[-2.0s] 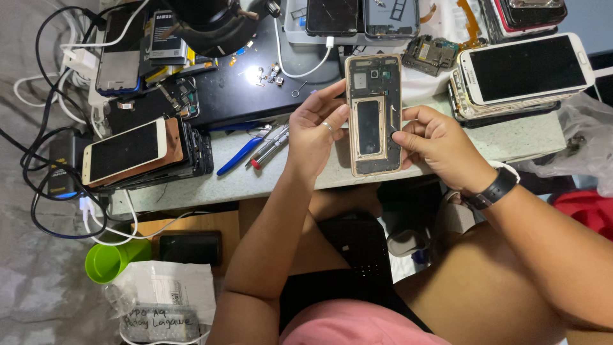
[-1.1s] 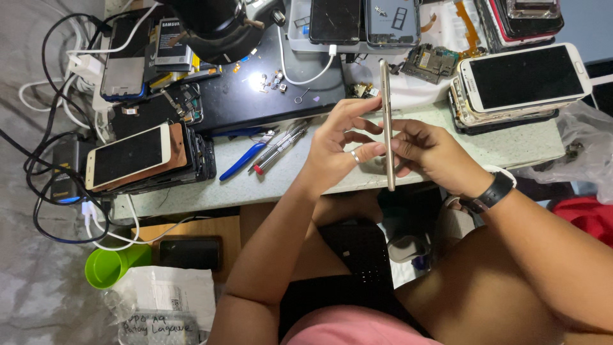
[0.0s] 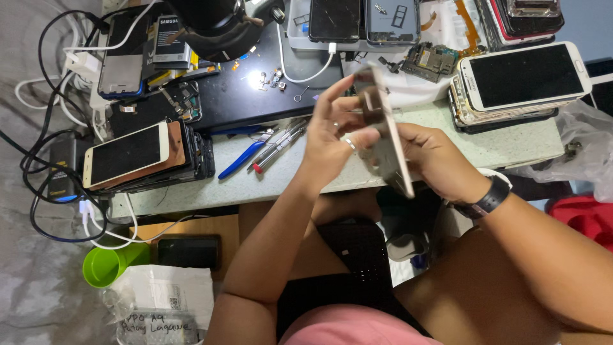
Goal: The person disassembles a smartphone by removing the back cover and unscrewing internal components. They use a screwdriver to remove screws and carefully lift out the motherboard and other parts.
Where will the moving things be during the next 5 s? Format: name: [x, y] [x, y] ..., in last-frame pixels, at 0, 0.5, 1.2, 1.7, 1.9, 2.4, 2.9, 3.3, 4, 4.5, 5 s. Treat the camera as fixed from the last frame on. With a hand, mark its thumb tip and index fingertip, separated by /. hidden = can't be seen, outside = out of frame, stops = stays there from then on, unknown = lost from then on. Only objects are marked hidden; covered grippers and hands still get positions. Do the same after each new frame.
gold smartphone with back cover removed: [385, 130] [407, 136] [405, 136] [398, 125] [397, 123] [394, 126] [395, 128] [395, 129] [394, 131] [397, 115] [365, 150]
left hand: [375, 137]/[350, 79] [386, 161]/[392, 119] [387, 161]/[392, 121] [373, 133]/[379, 112] [364, 125]/[367, 105] [359, 121]/[362, 113] [359, 125]/[363, 115] [359, 122]/[363, 116] [359, 131]/[364, 116] [374, 132]/[374, 113] [354, 167]/[365, 154]
right hand: [392, 143]/[374, 132] [408, 128]/[388, 110] [406, 128]/[386, 110] [417, 108]/[402, 103] [418, 103]/[403, 97] [417, 110]/[408, 101] [418, 115]/[410, 102] [418, 115]/[409, 105] [417, 113]/[406, 106] [425, 103]/[417, 88] [439, 127]/[435, 129]

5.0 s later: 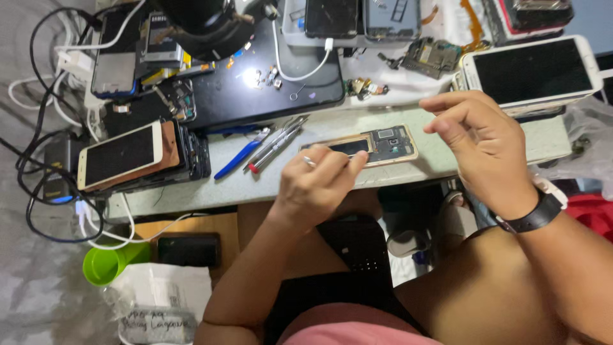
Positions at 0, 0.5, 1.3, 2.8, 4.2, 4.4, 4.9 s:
silver screwdriver with red cap: [275, 149] [275, 149] [278, 148] [362, 68] [345, 68] stops
left hand: [352, 167]/[364, 154] [356, 178]/[361, 162] [280, 160]/[271, 150] [356, 65]/[354, 40] [348, 60]/[334, 22] stops
right hand: [439, 126]/[435, 128] [396, 176]/[390, 141] [389, 169]/[385, 145] [385, 93]/[390, 78] [387, 97]/[377, 87] [383, 100]/[374, 92] [375, 100]/[374, 85]

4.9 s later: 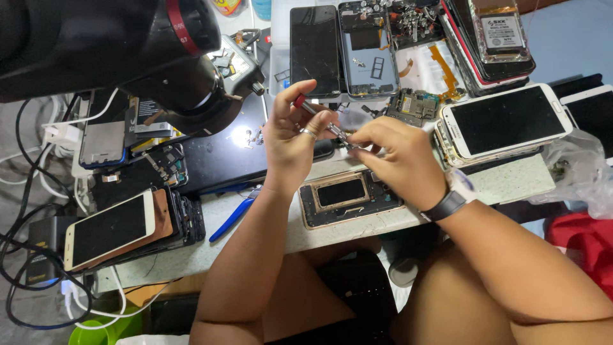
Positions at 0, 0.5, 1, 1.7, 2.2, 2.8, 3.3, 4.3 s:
left hand: [327, 114]/[311, 84] [330, 115]/[312, 83] [329, 115]/[312, 83] [321, 113]/[305, 83] [355, 145]/[285, 74] [355, 146]/[309, 72] [348, 150]/[319, 73] [361, 161]/[327, 75]
right hand: [356, 152]/[353, 138] [361, 143]/[356, 142] [359, 142]/[354, 137] [361, 137]/[355, 130] [359, 134]/[357, 127] [362, 139]/[347, 129] [375, 145]/[350, 131] [366, 146]/[370, 132]

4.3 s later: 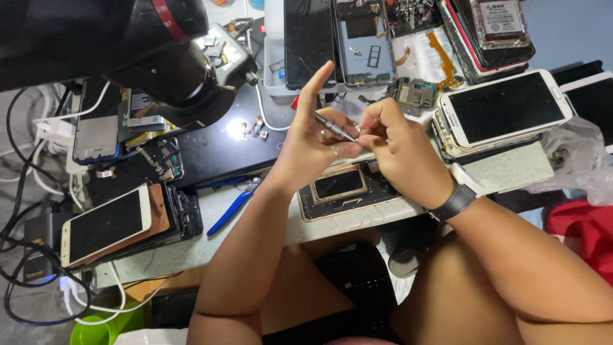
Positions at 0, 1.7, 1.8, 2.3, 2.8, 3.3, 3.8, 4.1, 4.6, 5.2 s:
silver screwdriver with red cap: [326, 123] [312, 110] [309, 109] [315, 111] [320, 112] [323, 113] [324, 114] [336, 118] [338, 115] [330, 111]
left hand: [361, 153]/[326, 64] [345, 124]/[314, 70] [342, 121]/[313, 71] [346, 122]/[324, 74] [357, 128]/[331, 75] [353, 135]/[335, 86] [359, 134]/[338, 81] [363, 140]/[359, 96] [366, 136]/[353, 85] [361, 131]/[325, 79]

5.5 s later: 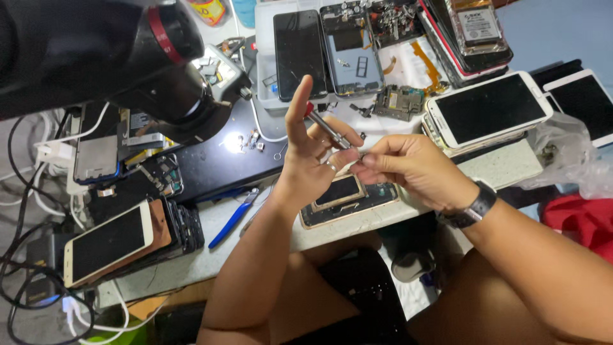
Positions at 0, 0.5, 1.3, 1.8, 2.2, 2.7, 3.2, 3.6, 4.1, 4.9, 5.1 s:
silver screwdriver with red cap: [330, 131] [335, 132] [330, 132] [328, 129] [340, 134] [349, 143] [356, 150] stops
left hand: [359, 152]/[305, 85] [361, 155]/[318, 87] [353, 153]/[312, 89] [354, 154]/[316, 89] [354, 147]/[334, 101] [358, 157]/[358, 122] [360, 160]/[375, 133] [362, 156]/[372, 125] [361, 154]/[375, 127] [368, 156]/[374, 122] [365, 156]/[367, 119]
right hand: [372, 153]/[365, 158] [373, 150]/[367, 149] [366, 156]/[363, 159] [362, 154]/[358, 154] [366, 193]/[368, 138] [373, 206]/[375, 147] [372, 206]/[374, 148] [371, 207]/[372, 148] [371, 209]/[371, 148] [366, 209]/[368, 146] [364, 208]/[368, 145]

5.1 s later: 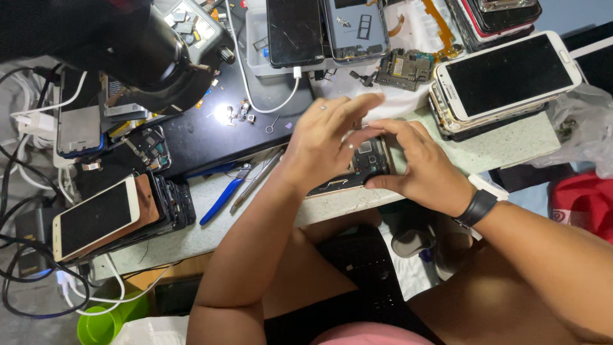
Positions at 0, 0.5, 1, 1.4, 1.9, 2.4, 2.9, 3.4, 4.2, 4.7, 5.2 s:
silver screwdriver with red cap: [359, 123] [357, 119] [355, 120] [357, 122] [356, 122] [354, 118] [339, 107] [334, 102] [360, 123] [365, 127] [378, 131]
left hand: [372, 132]/[374, 90] [369, 125]/[375, 85] [368, 132]/[374, 90] [367, 133]/[371, 88] [365, 128]/[370, 90] [363, 129]/[366, 84] [354, 114]/[333, 71] [355, 108]/[322, 65] [370, 136]/[373, 93] [372, 141]/[383, 99] [372, 146]/[391, 109]
right hand: [369, 188]/[376, 120] [370, 185]/[374, 118] [371, 185]/[374, 118] [375, 185]/[376, 114] [374, 184]/[375, 117] [374, 177]/[373, 123] [372, 156]/[371, 131] [370, 143]/[373, 136] [380, 187]/[373, 148] [381, 184]/[374, 150] [384, 181]/[372, 147]

